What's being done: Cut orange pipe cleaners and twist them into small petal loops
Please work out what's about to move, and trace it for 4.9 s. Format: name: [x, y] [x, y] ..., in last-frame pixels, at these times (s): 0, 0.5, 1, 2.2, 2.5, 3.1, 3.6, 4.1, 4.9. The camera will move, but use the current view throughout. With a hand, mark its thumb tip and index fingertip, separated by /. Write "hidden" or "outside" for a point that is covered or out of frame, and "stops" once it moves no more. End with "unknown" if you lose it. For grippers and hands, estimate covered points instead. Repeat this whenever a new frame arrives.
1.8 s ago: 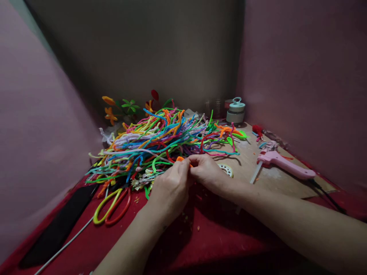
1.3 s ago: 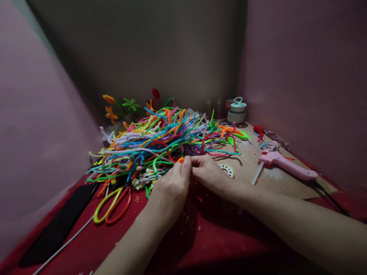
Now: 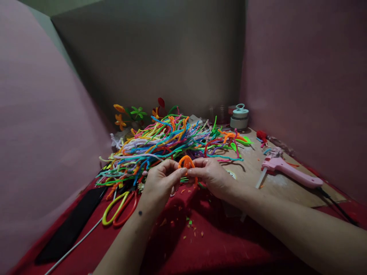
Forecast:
left hand: [188, 168]/[181, 173] [189, 169]/[184, 173] [189, 175]/[188, 166] [189, 176]/[189, 176] [191, 171]/[188, 178] [181, 166]/[180, 168] [188, 170]/[185, 170] [190, 172]/[188, 171] [190, 172]/[189, 170]
right hand: [186, 174]/[185, 174] [185, 178]/[183, 176] [189, 164]/[187, 165] [188, 165]/[189, 166] [189, 163]/[191, 168] [184, 177]/[190, 177] [189, 162]/[192, 162] [190, 162]/[192, 163] [187, 170]/[189, 171]

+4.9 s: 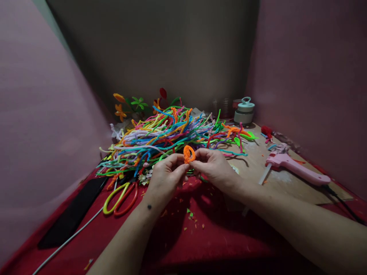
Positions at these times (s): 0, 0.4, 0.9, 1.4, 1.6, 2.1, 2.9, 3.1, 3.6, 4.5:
orange pipe cleaner petal: [189, 154] [197, 165] [196, 168] [194, 168] [196, 162] [184, 157] [189, 176] [188, 176] [187, 174] [186, 171]
left hand: [192, 164]/[191, 163] [195, 167]/[196, 166] [194, 172]/[192, 174] [190, 169]/[193, 165] [195, 169]/[194, 167] [186, 157]/[183, 153] [188, 173]/[188, 179] [189, 172]/[187, 179] [188, 172]/[190, 178] [186, 164]/[188, 164]
right hand: [190, 163]/[191, 163] [191, 155]/[194, 159] [190, 159]/[192, 161] [188, 160]/[189, 163] [190, 156]/[189, 154] [187, 163]/[186, 167] [192, 182]/[194, 182] [192, 183]/[194, 183] [186, 181]/[190, 183] [187, 176]/[188, 176]

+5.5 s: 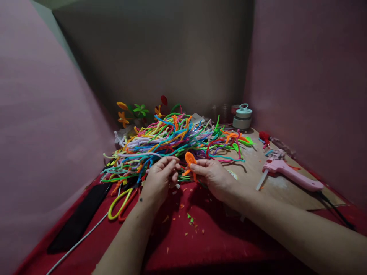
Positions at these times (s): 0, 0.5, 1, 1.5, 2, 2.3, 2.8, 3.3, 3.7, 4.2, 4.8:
orange pipe cleaner petal: [191, 163] [195, 157] [193, 160] [192, 162] [190, 164] [185, 175] [186, 176] [189, 180] [187, 186] [187, 176] [187, 179]
left hand: [181, 162]/[181, 162] [201, 174]/[198, 179] [193, 167]/[189, 178] [190, 170]/[187, 177] [186, 169]/[188, 171] [184, 168]/[187, 164] [187, 171]/[188, 170] [188, 174]/[189, 174] [188, 174]/[187, 181] [184, 166]/[187, 173] [186, 168]/[185, 173]
right hand: [188, 165]/[187, 169] [192, 160]/[193, 166] [190, 163]/[190, 168] [188, 164]/[190, 173] [188, 166]/[187, 173] [184, 178]/[186, 184] [183, 180]/[185, 186] [183, 182]/[186, 187] [184, 185]/[188, 190] [185, 182]/[191, 187] [185, 184]/[190, 190]

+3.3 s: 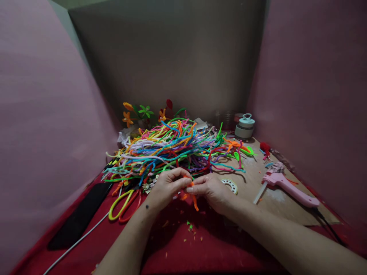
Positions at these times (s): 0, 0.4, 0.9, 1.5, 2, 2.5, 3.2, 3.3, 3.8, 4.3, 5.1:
orange pipe cleaner petal: [192, 188] [189, 193] [190, 184] [190, 186] [194, 175] [195, 174] [193, 173] [192, 173] [192, 175] [192, 172] [190, 173]
left hand: [191, 181]/[192, 182] [191, 182]/[190, 188] [188, 174]/[190, 180] [190, 175]/[188, 180] [194, 179]/[190, 185] [191, 181]/[188, 189] [191, 180]/[187, 188] [190, 181]/[186, 188] [193, 184]/[189, 191] [192, 177]/[190, 179] [193, 178]/[193, 178]
right hand: [187, 189]/[189, 195] [187, 192]/[190, 197] [188, 190]/[194, 195] [188, 191]/[193, 197] [190, 180]/[196, 185] [192, 178]/[198, 186] [190, 180]/[189, 181] [189, 183]/[188, 180] [192, 179]/[195, 183] [192, 177]/[196, 181] [190, 184]/[192, 183]

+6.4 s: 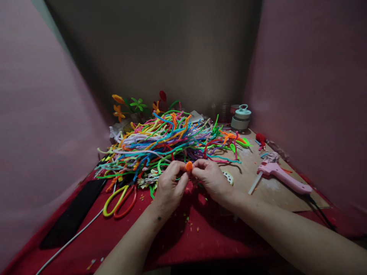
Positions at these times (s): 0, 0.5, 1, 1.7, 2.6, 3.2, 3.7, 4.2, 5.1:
orange pipe cleaner petal: [189, 167] [190, 169] [186, 164] [185, 170] [186, 178] [186, 181] [185, 181] [191, 167] [192, 164]
right hand: [191, 172]/[192, 173] [194, 173]/[195, 178] [191, 172]/[189, 172] [184, 177]/[188, 183] [184, 182]/[190, 187] [184, 186]/[188, 189] [183, 185]/[190, 190] [186, 172]/[193, 178] [190, 164]/[192, 169]

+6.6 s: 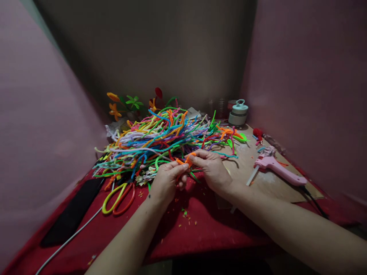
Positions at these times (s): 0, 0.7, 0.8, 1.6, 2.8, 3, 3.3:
right hand: [189, 157]/[187, 161] [186, 160]/[187, 163] [184, 163]/[186, 166] [186, 165]/[189, 169] [188, 163]/[189, 168] [188, 162]/[190, 165] [186, 162]/[187, 164]

